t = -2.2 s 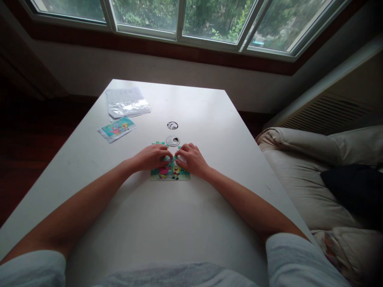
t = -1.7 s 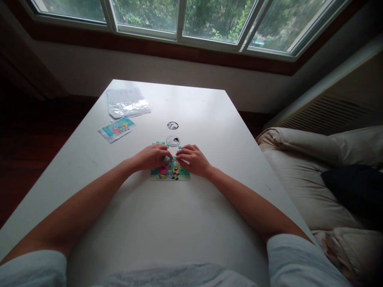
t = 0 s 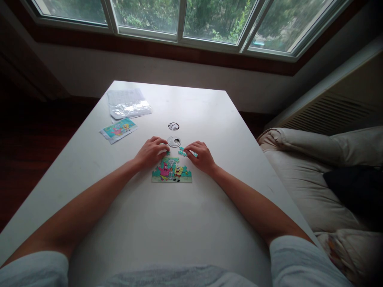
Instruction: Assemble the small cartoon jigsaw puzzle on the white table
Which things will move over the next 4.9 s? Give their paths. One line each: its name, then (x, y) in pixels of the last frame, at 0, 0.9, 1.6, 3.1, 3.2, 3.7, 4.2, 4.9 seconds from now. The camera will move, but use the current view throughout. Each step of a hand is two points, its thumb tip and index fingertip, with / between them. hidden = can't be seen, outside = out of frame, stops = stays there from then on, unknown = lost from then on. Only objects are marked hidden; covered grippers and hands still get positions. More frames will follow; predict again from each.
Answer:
small teal jigsaw piece: hidden hidden hidden (174, 152) (175, 154) (179, 158) (178, 163) (178, 163)
left hand: (166, 153)/(170, 152) (166, 153)/(168, 152) (166, 153)/(168, 152) (176, 153)/(173, 151) (177, 155)/(174, 153) (173, 156)/(173, 157) (172, 161)/(172, 162) (174, 163)/(172, 161)
right hand: (186, 151)/(184, 153) (185, 152)/(184, 154) (185, 152)/(183, 154) (181, 155)/(180, 156) (180, 156)/(180, 157) (181, 157)/(183, 160) (180, 162)/(182, 166) (179, 163)/(183, 164)

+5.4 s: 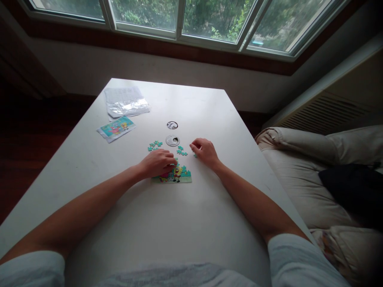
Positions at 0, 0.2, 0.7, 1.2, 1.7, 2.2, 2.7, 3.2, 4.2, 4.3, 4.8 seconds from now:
small teal jigsaw piece: (184, 154) (184, 154) (184, 154) (184, 157) (181, 154) (179, 158) (177, 163) (178, 163) (180, 163) stops
left hand: (175, 165)/(175, 167) (172, 167)/(174, 169) (168, 166)/(173, 166) (165, 153)/(167, 155) (164, 154)/(167, 155) (167, 164)/(171, 161) (168, 165)/(165, 162) (168, 165)/(159, 165) (151, 141)/(149, 142) (150, 144)/(151, 144) (151, 145)/(152, 144)
right hand: (191, 145)/(193, 148) (192, 147)/(191, 149) (187, 155)/(185, 154) (188, 157)/(187, 156) (184, 155)/(179, 154) (179, 157)/(179, 155) (179, 163)/(176, 163) (177, 162)/(177, 164) (178, 164)/(178, 164) (178, 166)/(178, 164) (179, 168)/(179, 162)

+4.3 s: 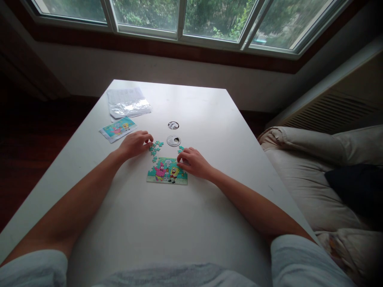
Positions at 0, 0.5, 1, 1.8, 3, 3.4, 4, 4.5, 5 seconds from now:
small teal jigsaw piece: (180, 163) (182, 160) (184, 158) (185, 157) (185, 157) (185, 157) (185, 157) (185, 157) hidden
small teal jigsaw piece: hidden hidden hidden hidden hidden hidden hidden (189, 151) (180, 158)
bunch of loose teal jigsaw pieces: (156, 147) (156, 147) (156, 147) (160, 146) (166, 148) stops
left hand: (151, 143)/(152, 143) (152, 144)/(153, 144) (154, 143)/(155, 142) (163, 138)/(169, 139) (167, 153)/(170, 137) (163, 147)/(166, 139) (163, 149)/(168, 144) (169, 157)/(170, 156) (170, 165)/(173, 163)
right hand: (178, 165)/(179, 163) (180, 167)/(180, 162) (182, 161)/(182, 162) (188, 140)/(184, 140) (192, 159)/(189, 156) (190, 155)/(188, 153) (191, 156)/(184, 150) (189, 152)/(190, 150) (181, 159)/(181, 158)

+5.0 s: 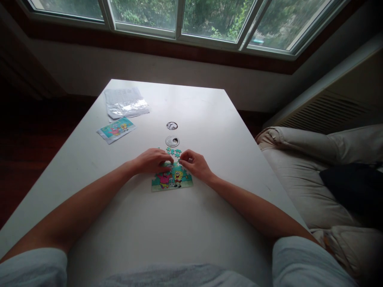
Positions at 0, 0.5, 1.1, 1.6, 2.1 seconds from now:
left hand: (169, 168)/(172, 165) (169, 168)/(172, 165) (168, 169)/(171, 166) (181, 189)/(184, 178) (179, 190)/(184, 174)
right hand: (179, 162)/(180, 161) (179, 163)/(180, 163) (177, 163)/(180, 164) (189, 152)/(189, 155) (183, 155)/(181, 153)

